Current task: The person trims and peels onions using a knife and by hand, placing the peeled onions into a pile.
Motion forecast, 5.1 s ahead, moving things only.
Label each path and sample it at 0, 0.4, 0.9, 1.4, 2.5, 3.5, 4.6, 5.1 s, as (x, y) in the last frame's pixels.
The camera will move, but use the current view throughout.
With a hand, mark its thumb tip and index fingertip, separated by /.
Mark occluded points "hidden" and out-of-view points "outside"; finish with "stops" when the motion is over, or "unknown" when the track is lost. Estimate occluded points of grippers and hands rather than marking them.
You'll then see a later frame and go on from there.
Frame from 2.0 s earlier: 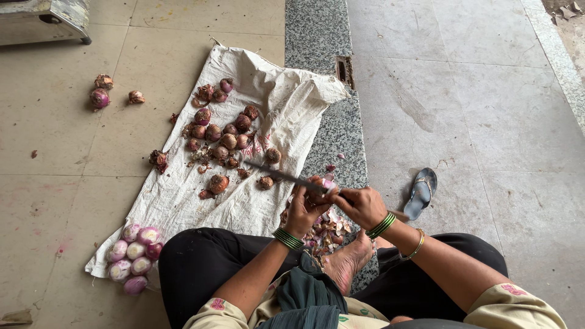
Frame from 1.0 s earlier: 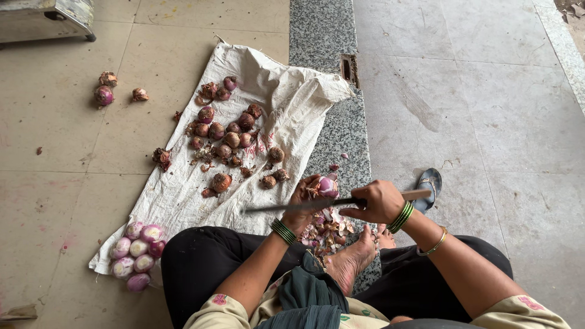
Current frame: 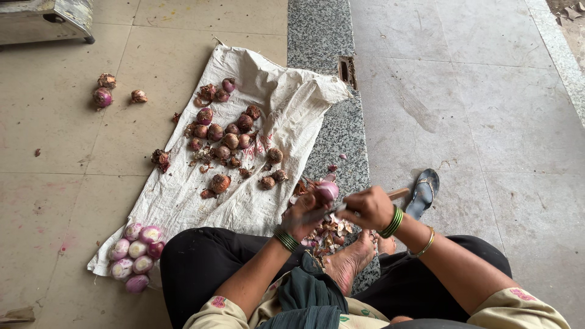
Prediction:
long knife with wooden handle: (335, 208) (318, 214) (320, 184) (323, 183) (327, 177) (326, 184) (322, 178) (316, 183)
red onion: (326, 192) (320, 186) (325, 196) (326, 194) (328, 195) (323, 189) (320, 198) (314, 197)
left hand: (316, 196)/(328, 193) (312, 193)/(316, 177) (324, 206)/(323, 176) (320, 206)/(321, 177) (317, 206)/(325, 188) (322, 204)/(318, 178) (321, 213)/(311, 179) (332, 211)/(316, 182)
right hand: (336, 214)/(354, 214) (331, 229)/(339, 216) (332, 208)/(343, 202) (334, 202)/(343, 208) (334, 206)/(347, 202) (337, 198)/(349, 206) (326, 207)/(340, 207) (327, 207)/(327, 210)

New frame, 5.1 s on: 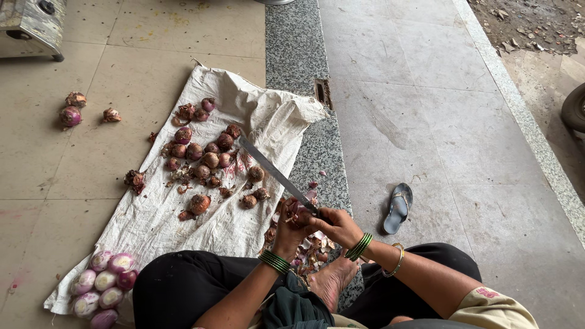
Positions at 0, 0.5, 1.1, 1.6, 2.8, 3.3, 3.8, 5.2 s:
long knife with wooden handle: (301, 197) (307, 189) (305, 191) (303, 195) (301, 232) (314, 195) (311, 201) (296, 237)
red onion: (299, 212) (307, 212) (305, 211) (303, 213) (293, 205) (310, 212) (311, 218) (299, 211)
left hand: (318, 225)/(300, 196) (316, 233)/(306, 195) (315, 228)/(304, 196) (316, 224)/(302, 198) (298, 215)/(289, 192) (308, 224)/(307, 195) (304, 227)/(310, 204) (307, 222)/(296, 201)
right hand: (312, 221)/(312, 224) (317, 215)/(316, 216) (315, 216)/(315, 219) (315, 214)/(313, 216) (315, 241)/(322, 234) (322, 222)/(331, 219) (322, 226)/(326, 222) (310, 246)/(317, 239)

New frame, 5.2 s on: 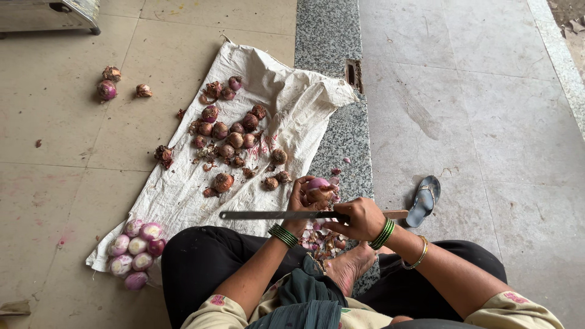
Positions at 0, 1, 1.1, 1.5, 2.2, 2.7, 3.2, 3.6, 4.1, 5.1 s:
long knife with wooden handle: (313, 215) (321, 194) (318, 202) (323, 180) (321, 183) (336, 163) (327, 179) (320, 182) (320, 180) (325, 180)
red onion: (317, 190) (325, 201) (323, 197) (325, 196) (323, 200) (318, 189) (326, 198) (323, 196) (323, 192) (325, 199)
left hand: (324, 201)/(315, 180) (330, 217)/(329, 187) (328, 214)/(326, 187) (324, 210)/(321, 180) (324, 208)/(321, 183) (313, 200)/(314, 170) (321, 210)/(322, 181) (326, 213)/(317, 179) (326, 208)/(323, 175) (331, 214)/(327, 186)
right hand: (326, 225)/(333, 219) (332, 205)/(333, 203) (331, 212)/(334, 208) (337, 203)/(344, 199) (338, 197)/(339, 198) (345, 192)/(347, 193) (333, 215)/(346, 202) (331, 207)/(330, 204) (332, 202)/(332, 207) (339, 198)/(340, 206)

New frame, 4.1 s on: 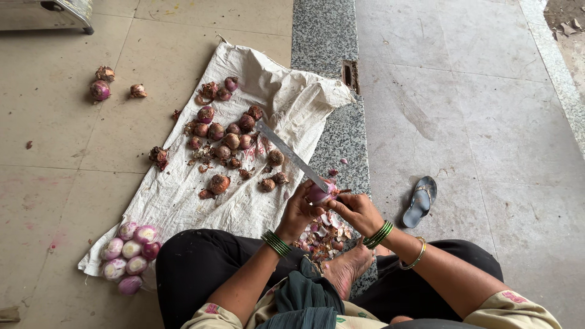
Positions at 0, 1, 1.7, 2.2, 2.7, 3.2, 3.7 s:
long knife with wooden handle: (318, 181) (323, 181) (323, 180) (319, 187) (315, 208) (320, 205) (312, 191)
left hand: (325, 209)/(320, 176) (330, 214)/(325, 186) (317, 202)/(319, 174) (323, 213)/(326, 186) (318, 210)/(330, 191) (304, 190)/(312, 175) (312, 195)/(323, 186)
right hand: (331, 203)/(331, 207) (337, 199)/(339, 207) (333, 210)/(345, 205) (331, 215)/(339, 208) (336, 215)/(351, 214) (334, 218)/(340, 215) (327, 215)/(341, 211)

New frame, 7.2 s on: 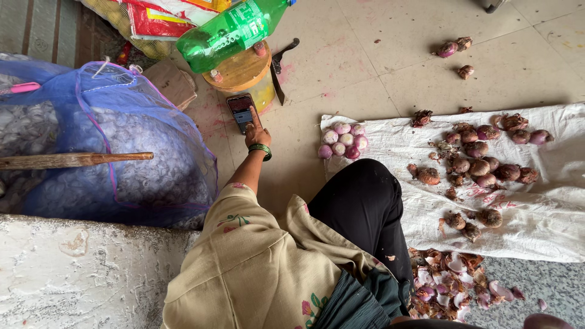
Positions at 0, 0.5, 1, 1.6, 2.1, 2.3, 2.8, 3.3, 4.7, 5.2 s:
long knife with wooden handle: hidden hidden outside (557, 296) (526, 291) (520, 288) (500, 295) (465, 313) hidden hidden
red onion: hidden hidden outside (518, 302) (511, 301) (512, 300) (510, 299) (503, 276) outside outside
left hand: (265, 129)/(247, 104) (268, 125)/(249, 102) (505, 259)/(515, 255) (510, 292)/(531, 298) (517, 293)/(537, 304) (525, 284)/(538, 303) (516, 281)/(526, 302) (503, 258)/(514, 278) outside/(535, 326) outside

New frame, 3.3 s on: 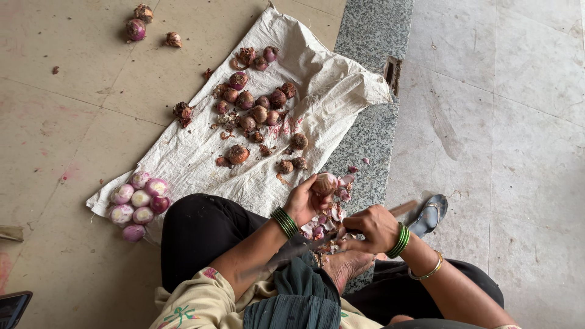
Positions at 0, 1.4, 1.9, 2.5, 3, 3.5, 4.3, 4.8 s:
long knife with wooden handle: (329, 238) hidden hidden (365, 208) (420, 164) (432, 155) (420, 171) (399, 197)
red onion: (324, 185) (363, 203) (370, 196) (338, 180) (321, 175) (204, 165) (177, 168) (162, 169)
left hand: (314, 173)/(330, 177) (357, 212)/(363, 190) (359, 204)/(366, 192) (337, 180)/(338, 169) (315, 172)/(326, 163) (208, 171)/(198, 151) (180, 161)/(181, 145) (246, 127)/(243, 114)

